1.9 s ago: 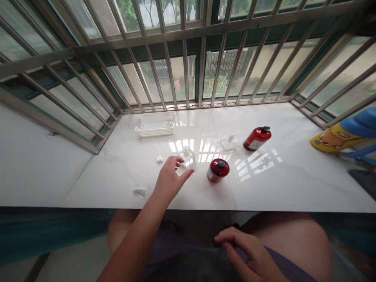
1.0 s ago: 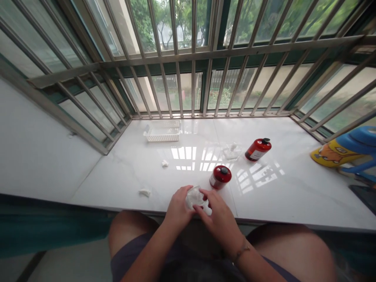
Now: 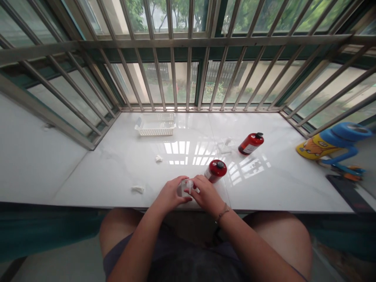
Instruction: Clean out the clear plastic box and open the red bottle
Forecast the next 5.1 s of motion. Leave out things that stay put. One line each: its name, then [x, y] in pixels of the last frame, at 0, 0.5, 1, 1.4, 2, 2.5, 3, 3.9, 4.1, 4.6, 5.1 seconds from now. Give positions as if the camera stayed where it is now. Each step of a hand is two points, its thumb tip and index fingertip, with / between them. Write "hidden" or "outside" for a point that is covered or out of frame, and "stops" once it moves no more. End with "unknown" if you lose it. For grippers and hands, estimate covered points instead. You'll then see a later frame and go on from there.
white pump dispenser head: [189, 185] [191, 186] [191, 184] [190, 185] [190, 186] [190, 184] [197, 182] [198, 185] [197, 185] [199, 185] [202, 187]
right hand: [187, 189]/[187, 188] [188, 196]/[193, 173] [190, 197]/[199, 174] [189, 198]/[199, 176] [189, 197]/[197, 175] [186, 190]/[196, 172] [196, 188]/[204, 171] [199, 189]/[204, 178] [198, 190]/[202, 179] [198, 190]/[205, 178] [199, 191]/[202, 182]

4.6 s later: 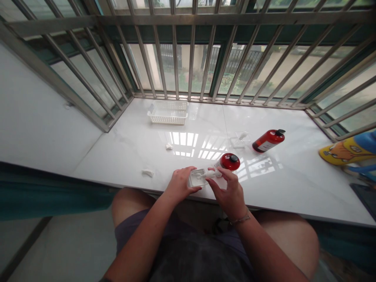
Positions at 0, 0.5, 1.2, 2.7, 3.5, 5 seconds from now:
white pump dispenser head: [211, 174] [214, 177] [210, 182] [211, 181] [208, 184] [208, 190]
right hand: [209, 180]/[218, 169] [210, 180]/[213, 172] [215, 177]/[206, 177] [215, 175]/[208, 176] [208, 184]/[205, 180] [207, 198]/[205, 185]

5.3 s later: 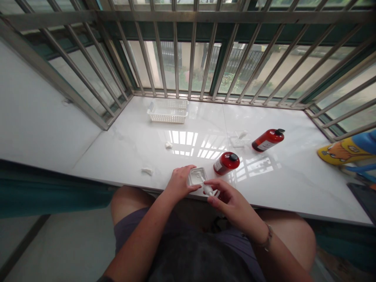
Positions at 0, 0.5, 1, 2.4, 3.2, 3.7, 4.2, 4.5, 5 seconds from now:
white pump dispenser head: [208, 190] [208, 190] [208, 193] [212, 186] [233, 184] [232, 185] [153, 195] [149, 186] [163, 155]
right hand: [206, 197]/[204, 185] [207, 198]/[204, 186] [205, 202]/[202, 187] [214, 186]/[209, 181] [253, 174]/[227, 177] [249, 179]/[226, 179] [150, 209]/[151, 190] [146, 199]/[148, 186] [155, 165]/[162, 156]

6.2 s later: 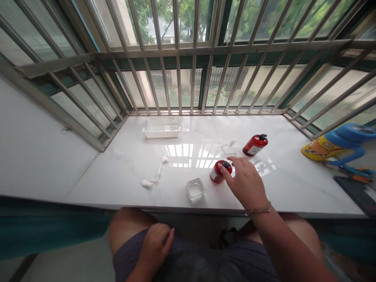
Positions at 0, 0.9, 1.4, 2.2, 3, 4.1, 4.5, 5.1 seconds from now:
clear square plastic container: [195, 190] [195, 190] [195, 190] [195, 190] [195, 190] [195, 193] [218, 218] [251, 220]
red bottle with white label: [220, 172] [224, 185] [225, 183] [224, 183] [226, 182] stops
black bottle cap: [226, 165] [227, 179] [231, 179] [229, 177] [250, 170] [257, 175] stops
left hand: [172, 230]/[172, 237] [228, 191]/[227, 180] [233, 193]/[226, 178] [228, 189]/[225, 180] [235, 193]/[224, 172] [197, 201]/[190, 183] [218, 235]/[212, 201] [254, 246]/[239, 196]
right hand: [222, 166]/[226, 160] [225, 181]/[228, 183] [231, 181]/[231, 176] [231, 185]/[224, 173] [246, 173]/[245, 170] [227, 220]/[220, 215] [234, 208]/[211, 205] [259, 206]/[234, 206]

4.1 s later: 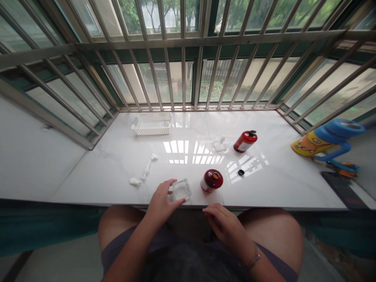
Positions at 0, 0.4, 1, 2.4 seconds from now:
clear square plastic container: [181, 191] [199, 217] [230, 219] [230, 190]
red bottle with white label: [211, 181] [211, 181] [211, 181] [201, 195]
left hand: [182, 199]/[177, 181] [197, 234]/[194, 200] [229, 244]/[219, 194] [205, 211]/[202, 180]
right hand: [210, 217]/[203, 213] [215, 206]/[194, 203] [240, 204]/[216, 204] [245, 184]/[229, 178]

